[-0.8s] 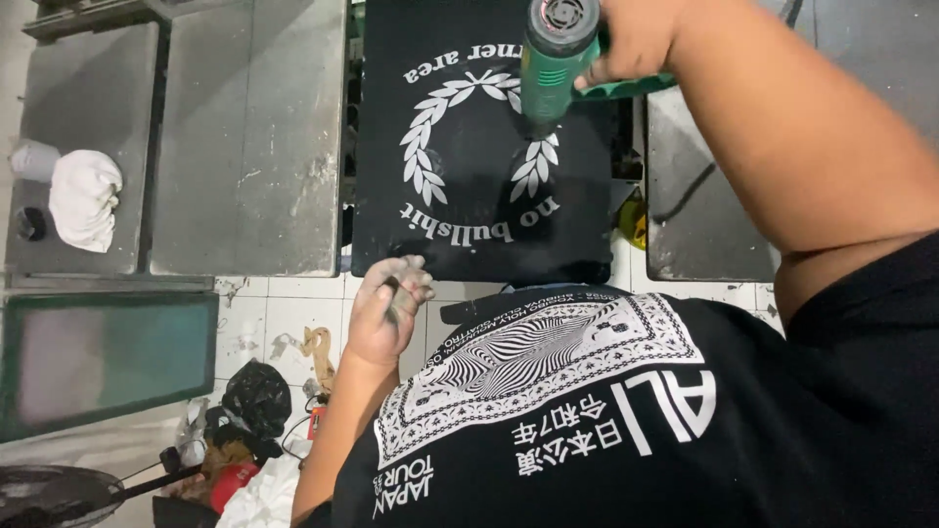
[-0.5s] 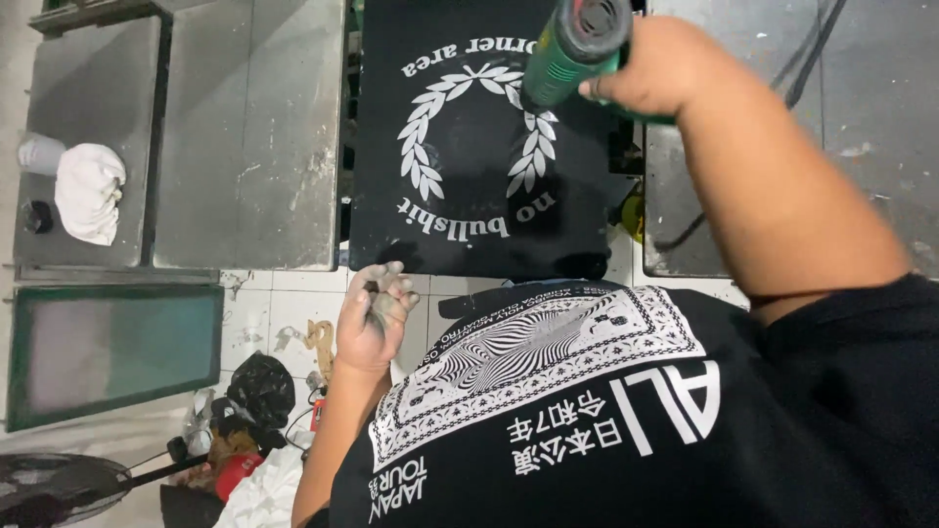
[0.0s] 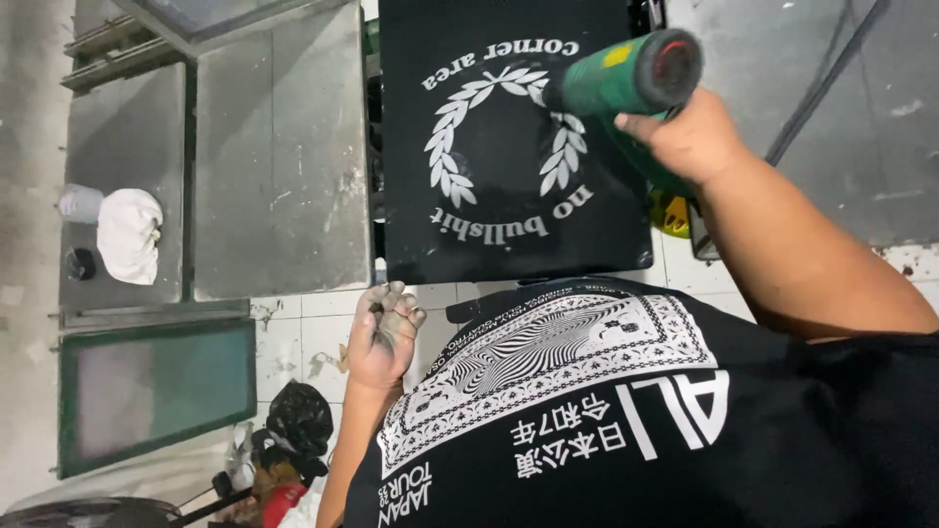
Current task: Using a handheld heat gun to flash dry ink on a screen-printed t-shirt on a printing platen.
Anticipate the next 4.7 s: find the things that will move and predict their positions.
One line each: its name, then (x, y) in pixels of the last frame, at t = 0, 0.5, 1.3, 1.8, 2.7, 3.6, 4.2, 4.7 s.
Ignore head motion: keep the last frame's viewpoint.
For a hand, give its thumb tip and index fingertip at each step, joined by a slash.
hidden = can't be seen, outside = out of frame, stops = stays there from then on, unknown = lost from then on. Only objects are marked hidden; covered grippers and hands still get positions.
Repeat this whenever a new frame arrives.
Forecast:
green heat gun: (624, 82) (612, 128) (610, 143) (607, 133) (619, 130) (592, 164) (613, 156) (635, 131)
left hand: (372, 315)/(384, 294) (323, 291)/(331, 276) (341, 279)/(352, 265) (384, 261)/(391, 247) (471, 245)/(475, 231) (432, 229)/(441, 219) (434, 227)/(442, 218) (461, 237)/(467, 226)
right hand: (622, 122)/(637, 90) (597, 168)/(627, 150) (575, 197)/(605, 166) (600, 172)/(617, 143) (619, 167)/(625, 141) (587, 200)/(619, 173) (612, 195)/(642, 166) (631, 177)/(653, 141)

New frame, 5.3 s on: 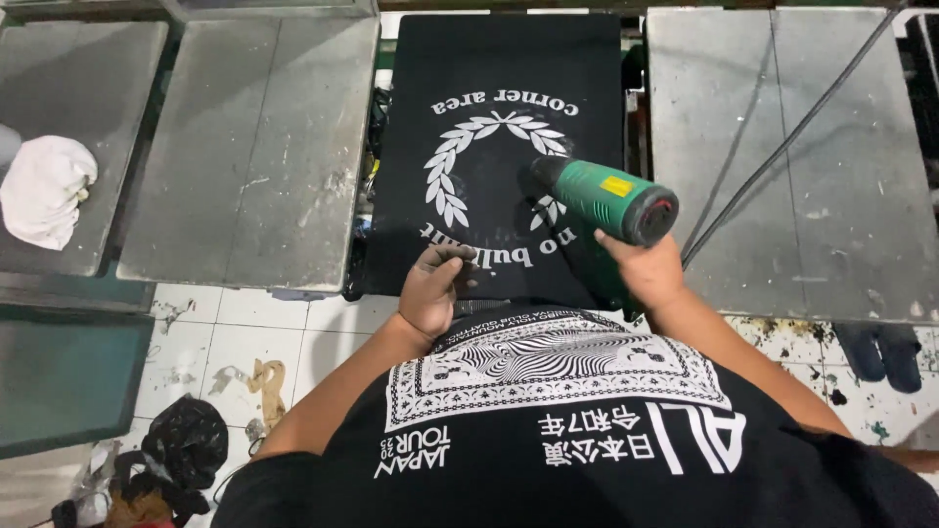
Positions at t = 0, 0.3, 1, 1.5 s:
green heat gun: (607, 199) (619, 185) (589, 189) (622, 171)
left hand: (459, 260)/(463, 253) (439, 258)/(445, 252) (399, 243)/(410, 237) (409, 240)/(415, 234)
right hand: (597, 233)/(623, 210) (605, 222)/(624, 202) (574, 222)/(601, 203) (598, 198)/(628, 178)

